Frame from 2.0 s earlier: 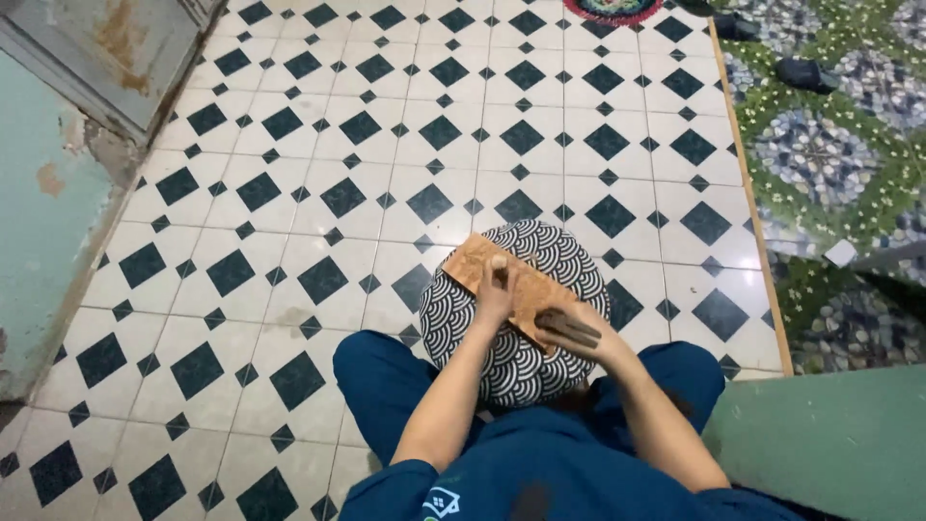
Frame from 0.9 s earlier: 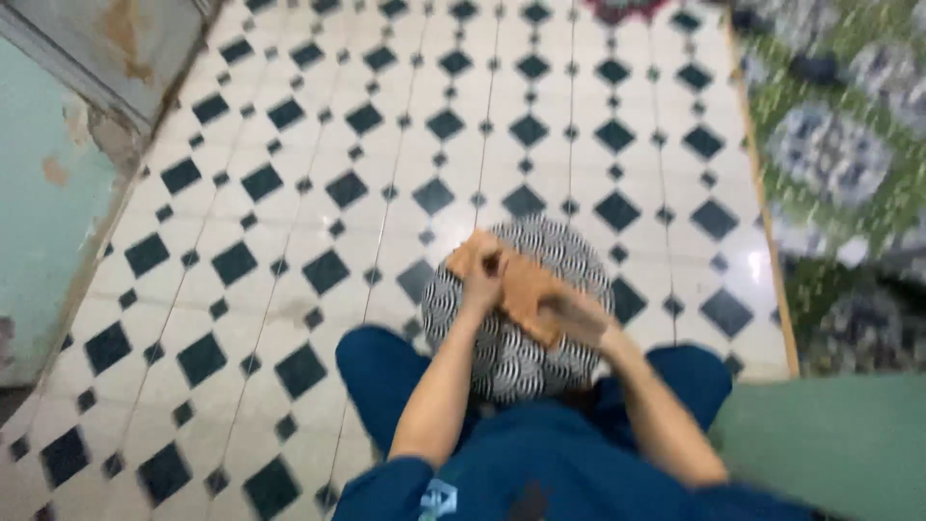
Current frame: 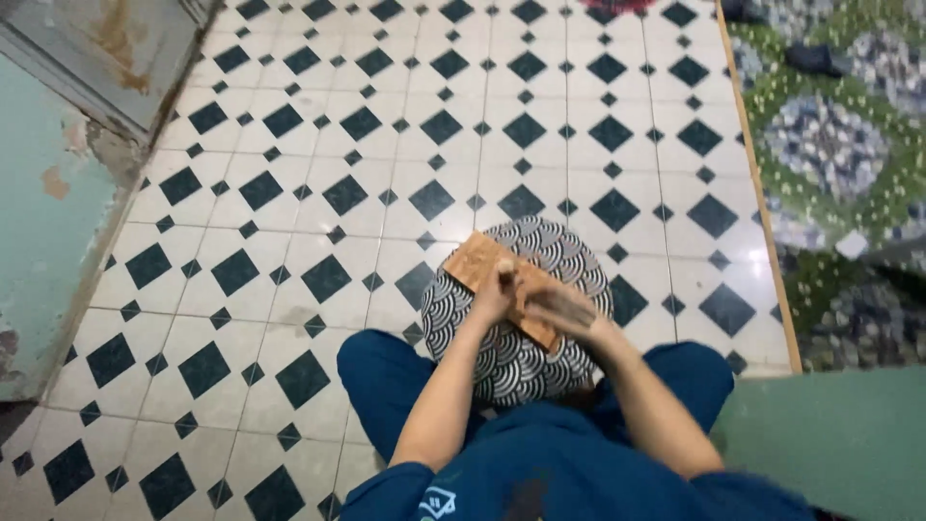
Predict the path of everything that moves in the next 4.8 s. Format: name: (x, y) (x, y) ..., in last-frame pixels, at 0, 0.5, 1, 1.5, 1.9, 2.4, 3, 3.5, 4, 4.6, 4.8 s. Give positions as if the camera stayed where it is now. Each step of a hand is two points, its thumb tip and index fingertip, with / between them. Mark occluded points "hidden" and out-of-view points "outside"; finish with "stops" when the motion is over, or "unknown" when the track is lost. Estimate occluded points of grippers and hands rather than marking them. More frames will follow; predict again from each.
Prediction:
wood-handled chisel: (505, 276) (513, 281) (516, 278) (515, 280) (516, 281) (515, 276) (519, 271) (521, 278) (523, 272) (523, 271) (518, 266)
rusty claw hammer: (561, 308) (563, 290) (568, 289) (557, 294) (570, 294) (566, 295) (579, 287) (571, 288) (586, 286) (571, 291) (572, 300)
right hand: (527, 290)/(524, 277) (517, 294)/(517, 273) (524, 292)/(524, 264) (520, 286)/(518, 264) (528, 291)/(528, 263) (521, 291)/(519, 266) (529, 287)/(527, 258) (528, 286)/(529, 261) (533, 283)/(536, 253) (530, 296)/(527, 270) (548, 296)/(538, 278)

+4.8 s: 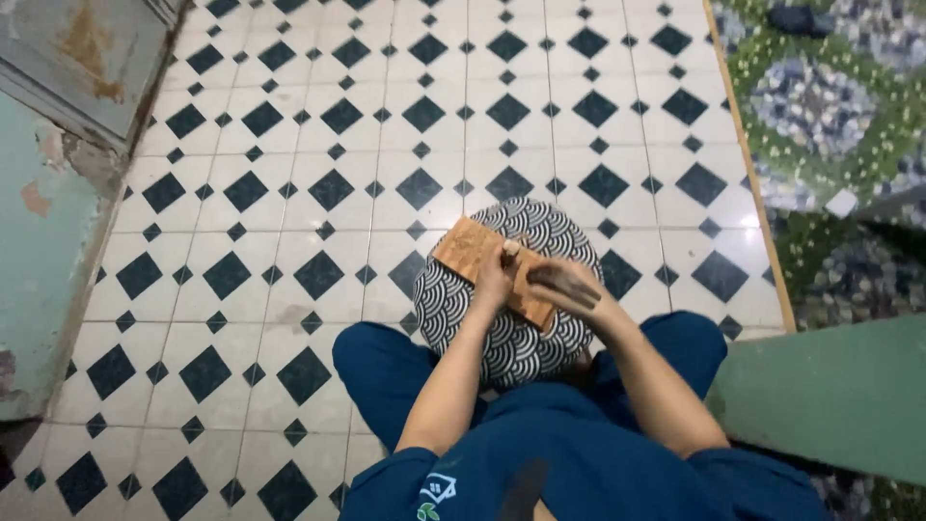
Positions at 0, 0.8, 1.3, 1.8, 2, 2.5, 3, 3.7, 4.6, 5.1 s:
wood-handled chisel: (509, 255) (515, 266) (512, 261) (512, 270) (513, 276) (510, 270) (509, 267) (519, 275) (513, 265) (517, 274)
rusty claw hammer: (563, 284) (569, 268) (575, 268) (559, 274) (562, 283) (571, 294) (560, 287) (569, 301) (561, 287) (563, 282)
left hand: (521, 262)/(511, 254) (529, 266)/(520, 264) (522, 268)/(515, 262) (529, 278)/(523, 274) (525, 282)/(529, 269) (526, 274)/(517, 272) (521, 274)/(515, 269) (530, 273)/(525, 264) (529, 269)/(516, 258) (537, 279)/(532, 266)
right hand: (538, 282)/(528, 264) (521, 270)/(519, 243) (522, 271)/(523, 240) (514, 285)/(513, 258) (516, 293)/(517, 270) (525, 296)/(521, 264) (538, 288)/(520, 260) (521, 303)/(522, 277) (513, 292)/(522, 279) (520, 282)/(523, 260)

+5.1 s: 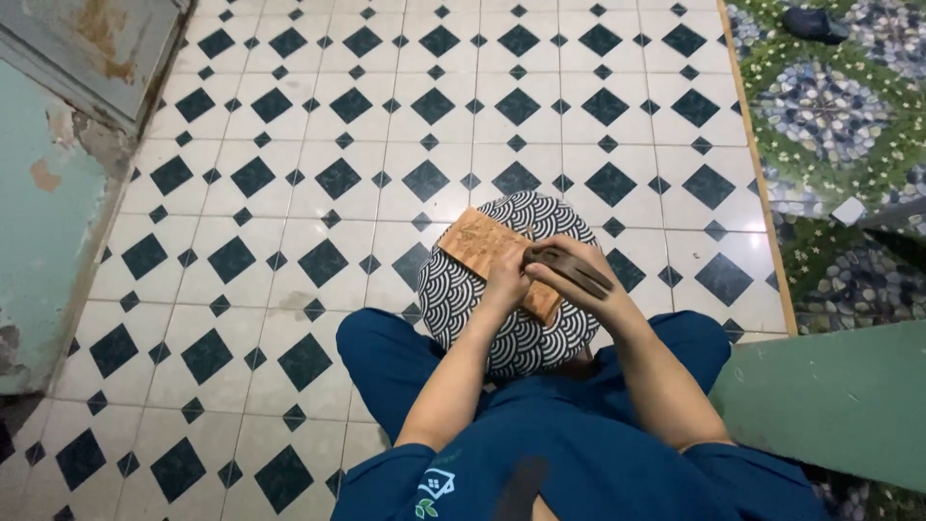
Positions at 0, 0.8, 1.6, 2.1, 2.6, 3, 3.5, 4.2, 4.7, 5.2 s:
wood-handled chisel: (524, 262) (518, 256) (522, 261) (526, 267) (527, 258) (521, 258) (513, 257) (507, 249) (510, 258) (489, 255)
rusty claw hammer: (572, 268) (578, 277) (568, 264) (580, 272) (584, 261) (571, 277) (577, 273) (571, 281) (564, 269) (555, 289)
left hand: (544, 268)/(539, 255) (530, 260)/(523, 246) (535, 264)/(534, 250) (549, 270)/(537, 256) (546, 264)/(538, 257) (533, 261)/(529, 248) (529, 264)/(521, 251) (524, 257)/(513, 247) (519, 259)/(513, 249) (511, 256)/(499, 252)
right hand: (528, 267)/(532, 245) (529, 278)/(534, 261) (525, 262)/(526, 244) (532, 268)/(534, 248) (533, 264)/(534, 239) (535, 276)/(537, 257) (533, 276)/(536, 256) (529, 286)/(535, 268) (512, 260)/(519, 238) (518, 277)/(519, 268)

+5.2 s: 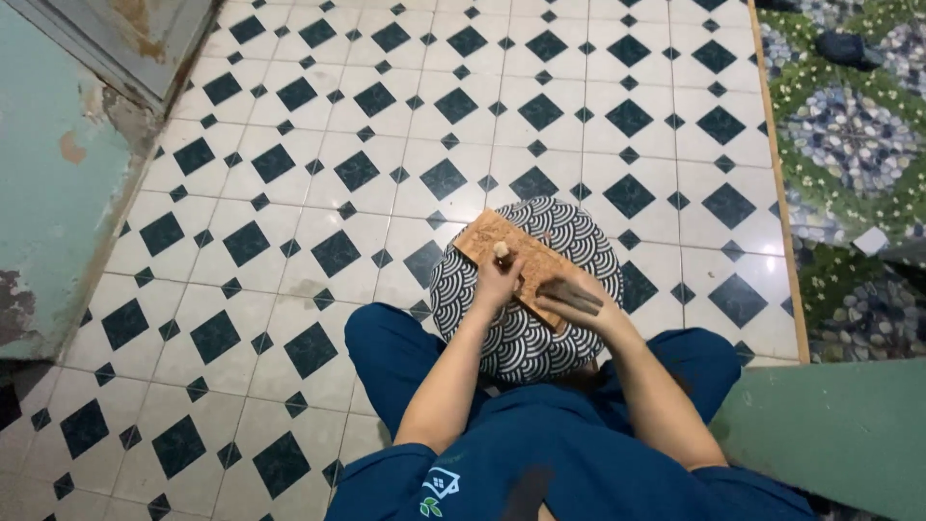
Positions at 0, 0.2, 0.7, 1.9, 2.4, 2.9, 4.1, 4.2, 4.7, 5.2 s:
wood-handled chisel: (502, 256) (518, 263) (527, 265) (530, 267) (524, 262) (525, 268) (535, 274) (536, 265) stops
rusty claw hammer: (569, 295) (584, 274) (590, 271) (590, 273) (587, 290) (572, 289) (578, 283) (587, 276) (578, 283) (579, 279)
left hand: (525, 259)/(513, 254) (542, 264)/(528, 257) (547, 276)/(542, 254) (549, 276)/(536, 259) (548, 263)/(531, 245) (541, 273)/(532, 257) (555, 276)/(550, 261) (553, 271)/(548, 260) (543, 267)/(530, 257) (539, 270)/(537, 257)
right hand: (533, 281)/(534, 272) (539, 274)/(548, 255) (536, 266)/(541, 247) (535, 270)/(538, 242) (548, 290)/(549, 273) (531, 287)/(532, 262) (536, 281)/(541, 254) (541, 271)/(545, 245) (539, 280)/(545, 268) (541, 275)/(544, 256)

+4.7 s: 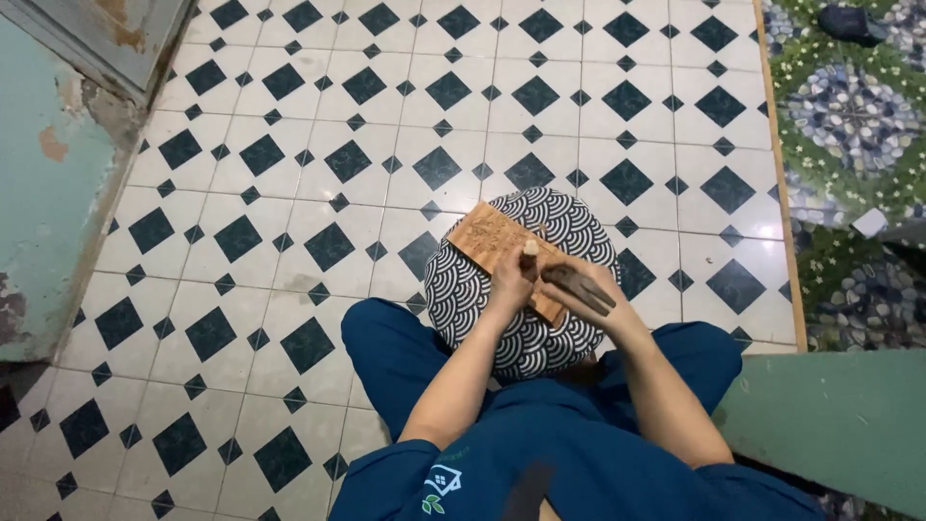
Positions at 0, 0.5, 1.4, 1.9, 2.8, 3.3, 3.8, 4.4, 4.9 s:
wood-handled chisel: (528, 256) (532, 260) (534, 265) (510, 253) (524, 255) (514, 234) (525, 250) (523, 245) (526, 240)
rusty claw hammer: (577, 287) (578, 282) (582, 266) (570, 277) (586, 255) (588, 270) (575, 245) (583, 255) (593, 254)
left hand: (541, 265)/(528, 255) (537, 269)/(535, 256) (546, 269)/(545, 259) (526, 256)/(522, 248) (547, 265)/(534, 247) (531, 245)/(531, 233) (533, 256)/(537, 243) (527, 255)/(534, 241) (544, 250)/(548, 238)
right hand: (537, 283)/(544, 271) (539, 279)/(542, 259) (534, 266)/(539, 241) (539, 273)/(539, 254) (537, 255)/(542, 230) (546, 267)/(553, 257) (536, 241)/(540, 220) (550, 254)/(552, 238) (544, 247)/(549, 221)

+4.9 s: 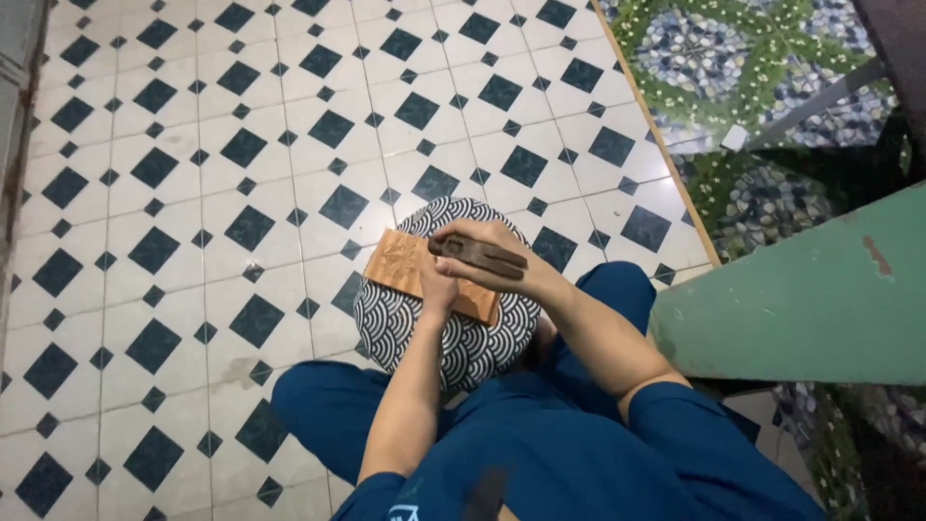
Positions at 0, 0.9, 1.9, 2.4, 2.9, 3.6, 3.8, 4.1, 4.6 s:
wood-handled chisel: (434, 253) (436, 253) (441, 253) (445, 249) (471, 264) (461, 278) (463, 280) (463, 283) (455, 272)
rusty claw hammer: (479, 253) (479, 251) (482, 240) (482, 237) (514, 254) (551, 294) (551, 301) (556, 304) (541, 292)
left hand: (454, 257)/(453, 244) (459, 254)/(455, 248) (446, 254)/(449, 246) (449, 254)/(452, 245) (474, 256)/(478, 249) (498, 283)/(486, 278) (506, 289)/(490, 287) (500, 286)/(486, 284) (478, 271)/(475, 271)
right hand: (431, 263)/(430, 235) (431, 262)/(431, 237) (426, 253)/(431, 236) (434, 244)/(443, 231) (480, 276)/(475, 248) (512, 298)/(496, 274) (521, 309)/(508, 296) (519, 306)/(504, 295) (493, 295)/(492, 284)

